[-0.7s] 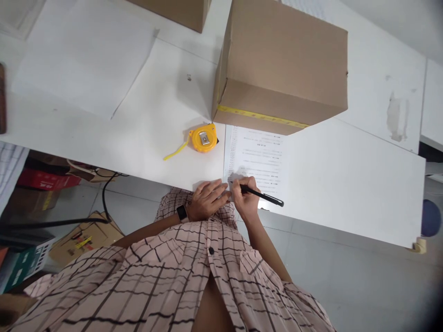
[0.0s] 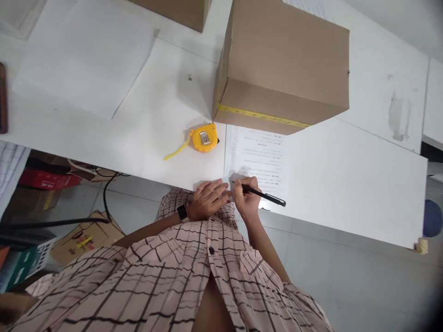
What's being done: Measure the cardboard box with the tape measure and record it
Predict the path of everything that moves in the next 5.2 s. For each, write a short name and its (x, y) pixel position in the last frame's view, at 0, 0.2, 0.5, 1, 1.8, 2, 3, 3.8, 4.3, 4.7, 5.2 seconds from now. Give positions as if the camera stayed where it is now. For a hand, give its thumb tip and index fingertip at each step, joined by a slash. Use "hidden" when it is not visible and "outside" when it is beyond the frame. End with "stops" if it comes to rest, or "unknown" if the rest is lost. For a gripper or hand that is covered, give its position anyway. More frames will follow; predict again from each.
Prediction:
black pen: (261, 194) (261, 194) (262, 194) (264, 194) (266, 179) stops
yellow tape measure: (205, 138) (205, 138) (205, 138) (205, 138) (215, 148) (249, 171) (197, 2) (194, 6) (193, 9) (219, 115) (272, 147)
left hand: (227, 199)/(231, 194) (227, 199)/(230, 194) (228, 199)/(230, 194) (228, 199)/(231, 195) (225, 158)/(224, 139) (258, 185)/(257, 165) outside unknown
right hand: (237, 181)/(239, 188) (237, 181)/(240, 188) (238, 181)/(241, 188) (242, 180)/(245, 187) (285, 169)/(279, 157) (286, 169)/(261, 160) (348, 54)/(338, 69) unknown

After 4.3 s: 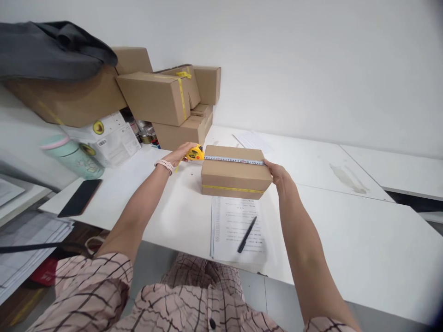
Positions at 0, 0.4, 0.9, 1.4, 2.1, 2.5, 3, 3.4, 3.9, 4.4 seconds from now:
yellow tape measure: (195, 153) (202, 190) (242, 206) (233, 207) (209, 166) (238, 219) (241, 222) (240, 222) (226, 241) (229, 242)
cardboard box with yellow tape stripe: (235, 172) (235, 172) (235, 172) (235, 172) (242, 165) (242, 162) (241, 162) (241, 162) (236, 171) (238, 167)

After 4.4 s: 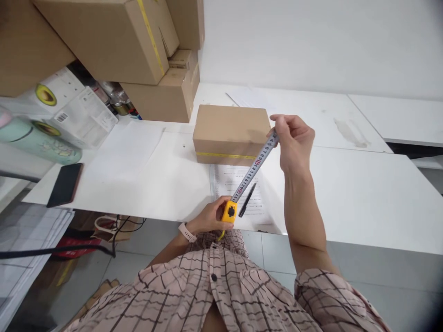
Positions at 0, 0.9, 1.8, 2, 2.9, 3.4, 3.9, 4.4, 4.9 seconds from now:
black pen: (247, 200) (254, 201) (255, 203) (253, 202) (241, 218) stops
yellow tape measure: (230, 212) (226, 127) (223, 116) stops
left hand: (234, 228)/(234, 201) (231, 142)/(227, 112) (222, 208)/(224, 198) (220, 231)/(225, 223) stops
right hand: (281, 116)/(269, 120) (254, 198)/(254, 190) (264, 208)/(255, 202) (266, 206)/(257, 208) (222, 210)/(225, 211) (222, 210)/(228, 217) stops

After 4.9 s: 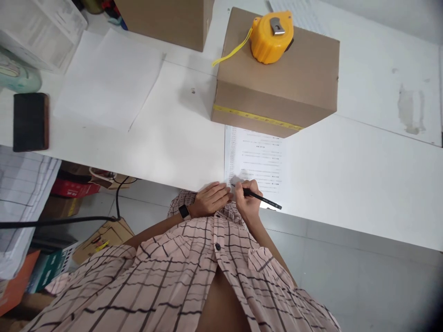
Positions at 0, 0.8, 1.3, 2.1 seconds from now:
black pen: (259, 196) (259, 196) (259, 196) (270, 172)
left hand: (228, 201)/(233, 198) (228, 202)/(233, 197) (229, 201)/(233, 198) (234, 169)/(238, 165)
right hand: (238, 184)/(241, 193) (238, 184)/(242, 193) (239, 183)/(244, 193) (277, 169)/(272, 156)

